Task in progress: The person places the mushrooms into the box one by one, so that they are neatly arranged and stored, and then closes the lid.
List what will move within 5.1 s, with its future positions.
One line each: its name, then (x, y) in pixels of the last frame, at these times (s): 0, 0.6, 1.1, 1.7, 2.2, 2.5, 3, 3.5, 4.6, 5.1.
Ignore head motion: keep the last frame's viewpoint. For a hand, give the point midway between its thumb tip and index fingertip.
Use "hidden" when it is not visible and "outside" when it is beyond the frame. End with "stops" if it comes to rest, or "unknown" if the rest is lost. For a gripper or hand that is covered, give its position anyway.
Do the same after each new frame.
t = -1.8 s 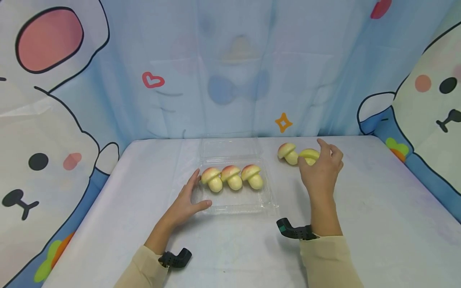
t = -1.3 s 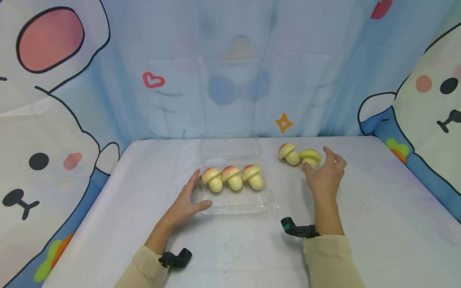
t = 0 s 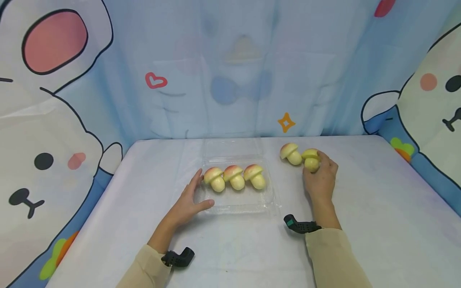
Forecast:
yellow toy mushroom: (311, 159) (312, 160) (313, 160) (318, 157) (319, 154) (318, 153) (314, 148) (310, 147) (299, 146) (292, 151)
right hand: (324, 159) (326, 159) (326, 159) (331, 156) (332, 154) (332, 151) (328, 146) (325, 145) (314, 144) (307, 147)

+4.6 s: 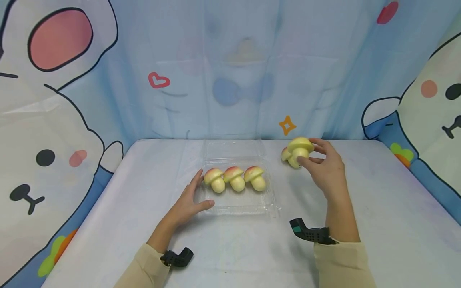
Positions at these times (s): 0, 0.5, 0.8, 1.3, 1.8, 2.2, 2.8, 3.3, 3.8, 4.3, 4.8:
yellow toy mushroom: (300, 149) (293, 153) (290, 154) (283, 158) (279, 159) (272, 161) (254, 169) (241, 177) (232, 184) (228, 191) (228, 194)
right hand: (315, 147) (308, 150) (304, 152) (298, 156) (293, 157) (286, 160) (270, 167) (256, 175) (245, 182) (242, 188) (242, 191)

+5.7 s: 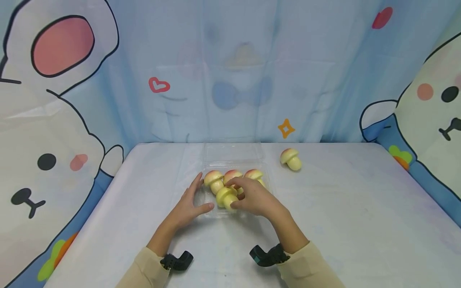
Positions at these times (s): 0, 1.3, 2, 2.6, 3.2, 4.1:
right hand: (242, 194) (245, 191) (257, 168) (276, 157) (288, 155) (295, 164)

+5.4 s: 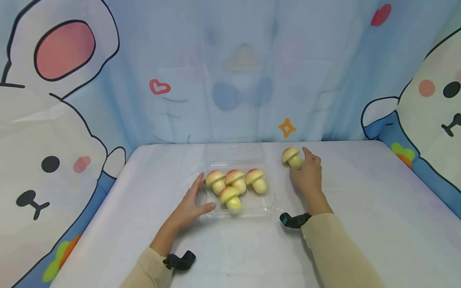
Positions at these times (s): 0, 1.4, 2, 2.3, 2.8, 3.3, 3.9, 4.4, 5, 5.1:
yellow toy mushroom with reddish cap: (292, 158) (294, 156) (287, 153) (281, 161) (278, 154) (266, 159) (252, 179) (248, 187) (251, 198) (251, 199)
right hand: (310, 157) (311, 156) (306, 152) (303, 156) (299, 152) (287, 156) (270, 173) (265, 181) (267, 189) (268, 190)

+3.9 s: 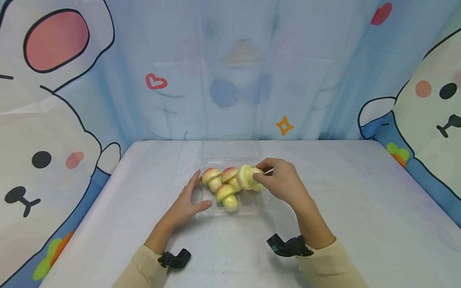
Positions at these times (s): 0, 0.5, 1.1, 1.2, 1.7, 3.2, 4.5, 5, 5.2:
yellow toy mushroom with reddish cap: (249, 178) (245, 185) (247, 197) (248, 197) (250, 196) (247, 195) (249, 199) stops
right hand: (267, 172) (262, 180) (264, 188) (265, 188) (264, 188) (262, 191) (278, 160) stops

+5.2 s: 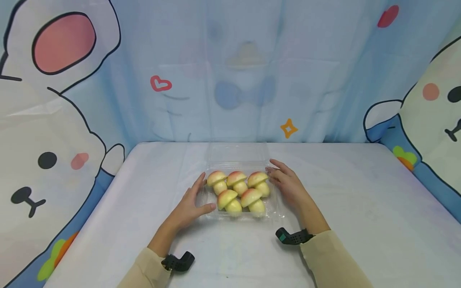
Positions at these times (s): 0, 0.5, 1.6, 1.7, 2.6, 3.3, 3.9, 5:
right hand: (283, 165) (284, 165) (282, 165) (283, 164) (288, 161) (285, 168) (290, 176) (290, 183)

